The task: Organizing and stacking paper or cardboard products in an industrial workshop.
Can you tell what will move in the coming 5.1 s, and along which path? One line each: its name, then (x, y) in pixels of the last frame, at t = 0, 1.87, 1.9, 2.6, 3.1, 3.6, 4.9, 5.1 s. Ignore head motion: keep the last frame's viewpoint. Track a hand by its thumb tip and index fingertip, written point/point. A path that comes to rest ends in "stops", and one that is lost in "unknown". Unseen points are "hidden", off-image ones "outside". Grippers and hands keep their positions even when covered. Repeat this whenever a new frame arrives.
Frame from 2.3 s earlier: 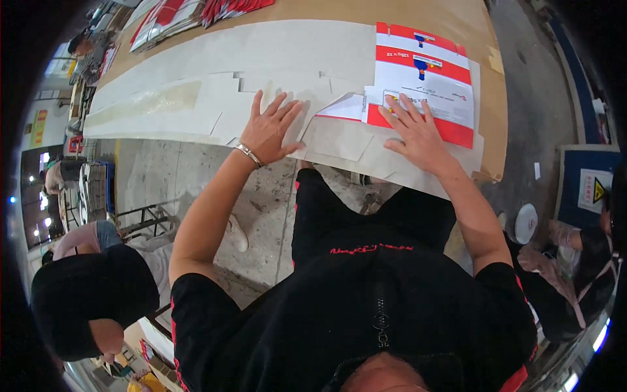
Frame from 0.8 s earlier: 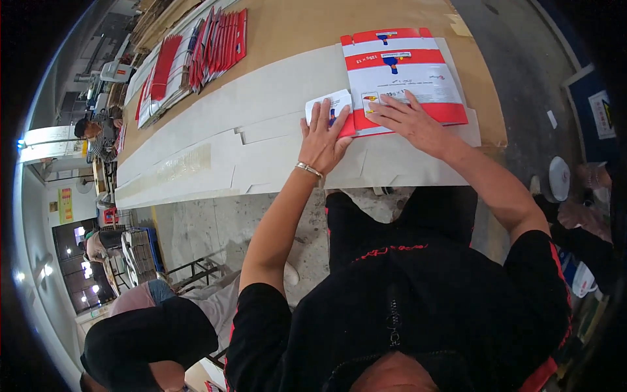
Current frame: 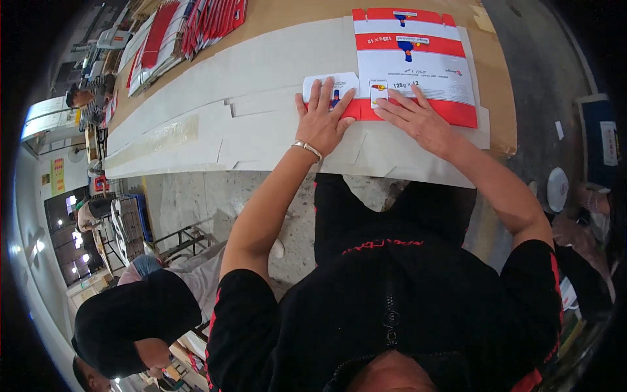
red and white printed carton blank: (402, 76) (246, 3) stops
red and white printed carton blank: hidden (328, 102) (328, 102) (390, 118) (391, 106) (408, 101) (361, 68) (393, 73)
left hand: (354, 119)/(352, 92) (330, 142)/(321, 115) (328, 143)/(320, 119) (327, 127)/(316, 102) (328, 140)/(335, 118) (388, 144)/(390, 131) (407, 126)/(394, 99) (357, 142)/(345, 105)
right hand: (405, 123)/(380, 109) (268, 8)/(272, 0) (271, 16)/(274, 7) (484, 169)/(457, 152) (497, 146)/(489, 130) (475, 129)/(496, 108) (428, 98)/(409, 73) (464, 77)/(454, 48)

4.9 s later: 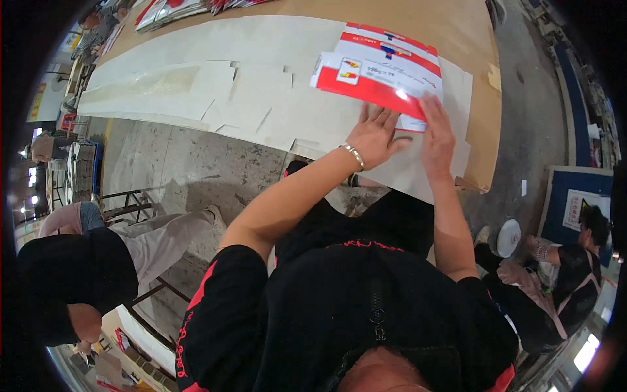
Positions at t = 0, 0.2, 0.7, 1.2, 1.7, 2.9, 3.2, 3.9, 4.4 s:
red and white printed carton blank: (382, 78) (410, 93) (424, 89) (408, 94) (400, 98) (407, 90) (408, 93) (411, 93) (418, 90)
left hand: (400, 142)/(396, 115) (352, 142)/(355, 106) (323, 115)/(325, 110) (353, 128)/(341, 86) (286, 128)/(298, 95) (358, 118)/(362, 90) (356, 117)/(362, 92) (372, 97)/(366, 68) (391, 87)/(403, 67)
right hand: (430, 123)/(423, 98) (466, 116)/(467, 91) (463, 144)/(463, 119) (390, 149)/(387, 118) (386, 145)/(385, 114) (409, 127)/(391, 107) (407, 134)/(391, 114) (413, 134)/(394, 116) (420, 152)/(411, 136)

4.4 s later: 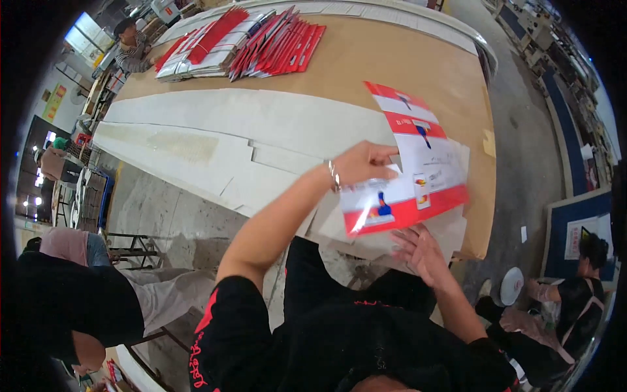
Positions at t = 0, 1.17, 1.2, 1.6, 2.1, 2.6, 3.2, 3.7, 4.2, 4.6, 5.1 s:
red and white printed carton blank: (416, 167) (312, 53) stops
red and white printed carton blank: hidden (372, 199) (372, 199) (381, 203) (381, 191) (390, 185) (421, 186) (394, 151) (419, 178) (419, 197) (410, 181)
left hand: (393, 178)/(403, 155) (332, 212)/(330, 188) (332, 211)/(332, 188) (323, 195)/(320, 173) (333, 210)/(334, 202) (375, 208)/(375, 195) (401, 209)/(400, 183) (394, 213)/(401, 192) (313, 206)/(325, 190) (338, 191)/(334, 189) (347, 215)/(335, 175)
right hand: (418, 234)/(410, 218) (402, 212)/(384, 174) (419, 241)/(401, 197) (454, 256)/(440, 240) (458, 248)/(458, 235) (449, 220)/(465, 206) (438, 219)/(444, 207) (423, 213)/(422, 191) (467, 210)/(469, 187) (463, 221)/(467, 198) (392, 231)/(393, 202)

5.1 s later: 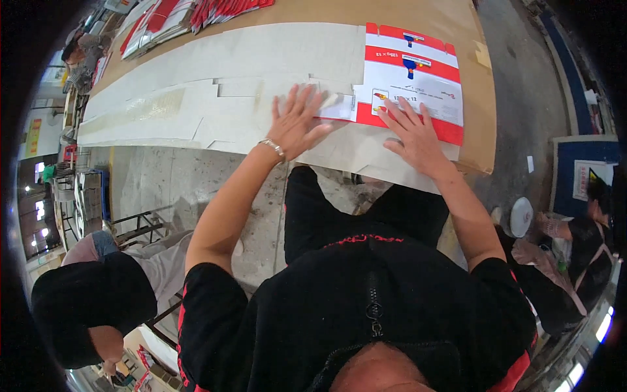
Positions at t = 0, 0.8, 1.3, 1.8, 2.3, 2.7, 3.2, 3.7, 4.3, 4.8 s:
red and white printed carton blank: (400, 90) (394, 85) (410, 87) (410, 85) (411, 87) (408, 83) (304, 3) outside outside hidden
red and white printed carton blank: hidden hidden hidden hidden hidden hidden hidden (330, 98) (363, 111) (357, 114)
left hand: (332, 132)/(315, 93) (290, 89)/(281, 85) (341, 122)/(344, 88) (350, 121)/(352, 95) (355, 121)/(352, 92) (371, 73)/(355, 59) (347, 89)/(336, 59) (326, 129)/(320, 96) (329, 120)/(321, 97) (319, 154)/(319, 112)
right hand: (385, 144)/(382, 112) (385, 142)/(381, 111) (407, 123)/(385, 105) (402, 131)/(382, 114) (406, 133)/(384, 117) (414, 152)/(409, 133) (386, 96)/(411, 72) outside (451, 181)/(430, 158) (465, 156)/(453, 134)

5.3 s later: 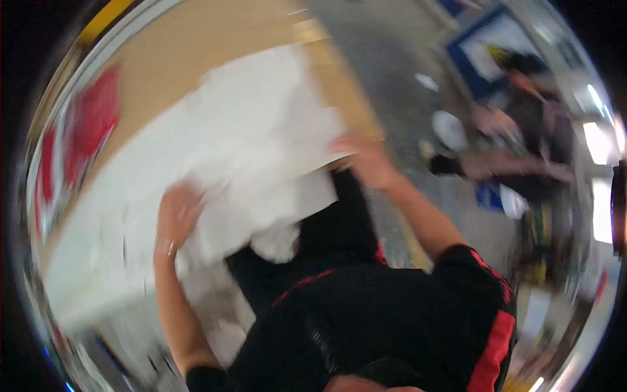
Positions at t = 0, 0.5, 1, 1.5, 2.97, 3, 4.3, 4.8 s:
red and white printed carton blank: (260, 162) (251, 137) (247, 122) (268, 101) (254, 150) (254, 148) (229, 134) (232, 140)
left hand: (198, 208)/(196, 195) (219, 175)/(219, 163) (220, 155)/(205, 136) (238, 155)/(235, 134) (193, 207)/(193, 202) (189, 203)/(189, 199) (188, 241)/(177, 218) (166, 215)/(144, 234)
right hand: (347, 158)/(335, 152) (304, 145)/(322, 111) (273, 103)/(297, 68) (248, 145)/(247, 151) (324, 123)/(308, 101) (325, 122)/(311, 98) (264, 185)/(236, 165) (265, 187)/(240, 165)

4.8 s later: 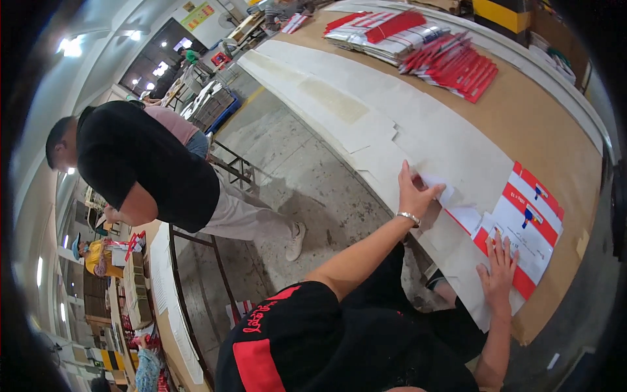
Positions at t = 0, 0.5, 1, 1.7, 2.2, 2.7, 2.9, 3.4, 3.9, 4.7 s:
red and white printed carton blank: (514, 227) (516, 222) (515, 224) (510, 215) (515, 223) (522, 228) (519, 214) (503, 168) (486, 91) hidden
red and white printed carton blank: hidden hidden hidden hidden hidden hidden hidden hidden (460, 208) (485, 244)
left hand: (438, 183)/(407, 160) (463, 193)/(469, 168) (464, 227)/(478, 204) (459, 222)/(473, 203) (477, 239)/(486, 207) (509, 208)/(495, 203) (499, 217)/(506, 208) (455, 213)/(463, 190) (442, 234)/(454, 210) (434, 234)/(453, 209)
right hand: (479, 264)/(490, 238) (506, 257)/(496, 231) (497, 253)/(492, 230) (493, 254)/(487, 231) (504, 263)/(496, 239) (508, 290)/(508, 281) (506, 283)/(502, 271) (536, 209)/(545, 199) (480, 93)/(484, 92) (519, 315)/(519, 295)

